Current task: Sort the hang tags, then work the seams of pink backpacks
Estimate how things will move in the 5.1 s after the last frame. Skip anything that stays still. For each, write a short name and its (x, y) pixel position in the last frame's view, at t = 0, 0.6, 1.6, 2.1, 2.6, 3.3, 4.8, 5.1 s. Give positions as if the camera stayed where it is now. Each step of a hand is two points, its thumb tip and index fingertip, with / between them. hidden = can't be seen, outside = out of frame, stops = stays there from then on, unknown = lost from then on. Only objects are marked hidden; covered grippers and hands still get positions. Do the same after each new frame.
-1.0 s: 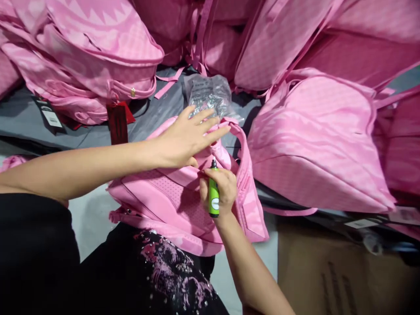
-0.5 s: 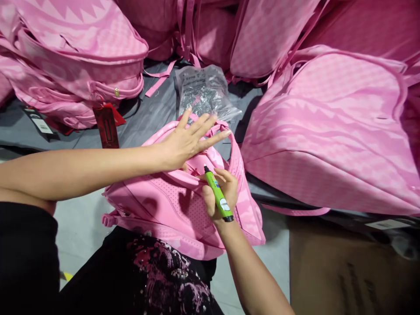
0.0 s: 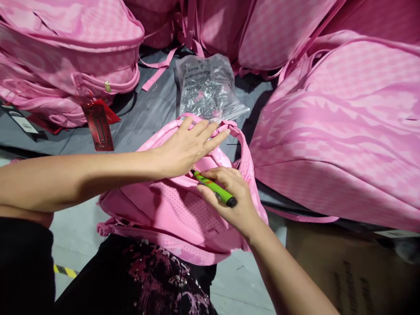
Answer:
pink backpack: (180, 201) (176, 194) (178, 193) (183, 197) (186, 197) (187, 198) (170, 196) (170, 198)
green pen-shaped tool: (214, 188) (216, 186) (212, 182) (207, 183) (204, 180) (188, 172) (251, 173) (221, 128)
left hand: (198, 159)/(229, 131) (206, 157)/(227, 128) (198, 153)/(223, 128) (186, 161)/(217, 119) (175, 153)/(213, 123) (169, 145)/(208, 125) (158, 143)/(194, 128) (148, 146)/(187, 129)
right hand: (202, 186)/(204, 178) (204, 184)/(200, 175) (200, 180)/(196, 173) (195, 179)/(192, 168) (192, 176)/(190, 165) (180, 169)/(177, 159) (225, 155)/(215, 153) (219, 133)/(216, 126)

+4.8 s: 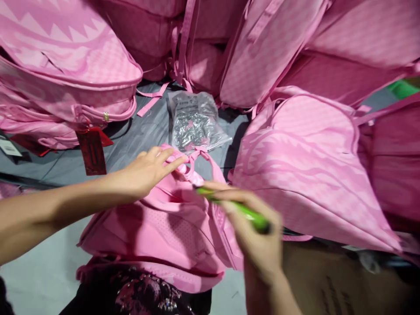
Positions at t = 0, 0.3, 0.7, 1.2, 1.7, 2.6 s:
pink backpack: (164, 226) (164, 227) (162, 221) (161, 218) (160, 223) (156, 230)
green pen-shaped tool: (236, 210) (209, 154) (213, 151) (218, 147) (228, 191) (161, 208)
left hand: (152, 171)/(185, 158) (143, 174)/(180, 159) (147, 173)/(178, 158) (145, 171)/(178, 157) (147, 177)/(179, 156) (139, 203)/(129, 162)
right hand: (214, 191)/(206, 190) (207, 158)/(204, 152) (198, 145)/(205, 138) (208, 148)/(208, 148) (207, 179)/(203, 175) (161, 202)/(157, 203)

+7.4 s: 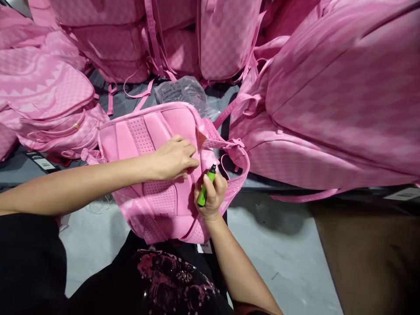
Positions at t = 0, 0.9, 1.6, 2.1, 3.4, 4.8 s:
pink backpack: (161, 171) (166, 170) (157, 167) (152, 166) (156, 167) (160, 227)
green pen-shaped tool: (206, 186) (199, 183) (217, 191) (213, 178) (214, 172) hidden
left hand: (190, 173)/(189, 167) (171, 139)/(166, 125) (187, 166)/(179, 153) (186, 166)/(183, 168) (185, 167)/(182, 166) (169, 197)/(165, 191)
right hand: (199, 183)/(204, 176) (195, 182)/(192, 175) (202, 183)/(210, 171) (198, 170)/(201, 171) (196, 167)/(198, 168) unknown

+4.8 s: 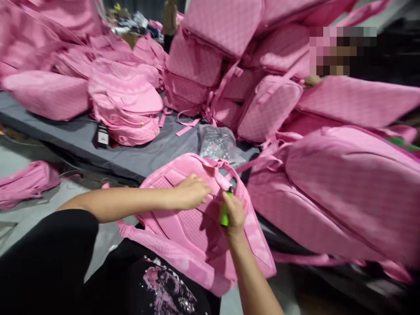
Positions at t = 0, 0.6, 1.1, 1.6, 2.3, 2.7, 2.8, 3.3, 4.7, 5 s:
pink backpack: (194, 220) (196, 208) (200, 204) (200, 204) (194, 203) (193, 199) (193, 199) (195, 199) (196, 199) (200, 201)
green pen-shaped tool: hidden (249, 216) (219, 199) (224, 202) (219, 198) (220, 197) (220, 196) (214, 193) (213, 192) (203, 188)
left hand: (211, 200)/(207, 195) (207, 184)/(234, 164) (207, 181)/(234, 162) (205, 186)/(234, 169) (208, 179)/(232, 166) (206, 176)/(230, 165) (206, 176)/(230, 166) (207, 177)/(229, 165) (202, 177)/(224, 158) (193, 179)/(215, 154)

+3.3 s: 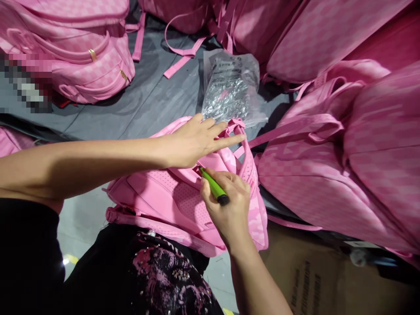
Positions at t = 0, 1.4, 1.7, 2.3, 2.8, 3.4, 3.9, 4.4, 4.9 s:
pink backpack: (185, 192) (186, 194) (191, 198) (197, 201) (198, 196) (190, 192) (190, 196) (188, 199) (186, 198)
green pen-shaped tool: (213, 186) (211, 184) (197, 179) (200, 179) (193, 172) (188, 168) (189, 169) (189, 169) (260, 145)
left hand: (205, 155)/(244, 135) (196, 155)/(238, 124) (183, 159)/(223, 116) (169, 148)/(216, 122) (169, 145)/(212, 122) (168, 148)/(213, 122) (171, 147)/(212, 124) (169, 144)/(212, 123) (171, 140)/(209, 124)
right hand: (202, 179)/(201, 169) (201, 177)/(199, 166) (189, 174)/(187, 162) (190, 174)/(189, 162) (181, 167)/(180, 156) (181, 167)/(179, 155) (181, 167)/(178, 155) (178, 166)/(174, 153) (259, 143)/(250, 136)

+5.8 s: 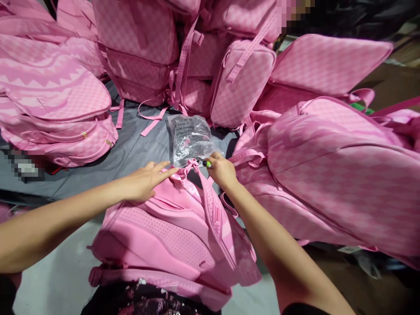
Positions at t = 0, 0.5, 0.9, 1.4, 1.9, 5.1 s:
pink backpack: (171, 234) (165, 263) (158, 261) (164, 246) (163, 241) (283, 141)
green pen-shaped tool: (207, 164) (208, 231) (186, 245) (174, 214) (154, 206) hidden
small black card: hidden (174, 198) (165, 217) (161, 207) hidden hidden
left hand: (155, 189)/(177, 169) (167, 197)/(168, 205) (155, 213)/(162, 214) (142, 215)/(134, 185) (139, 214)/(134, 185) (83, 137)/(67, 121)
right hand: (208, 166)/(204, 164) (193, 208)/(186, 195) (190, 222)/(177, 220) (176, 214)/(171, 214) (146, 209)/(150, 201) unknown

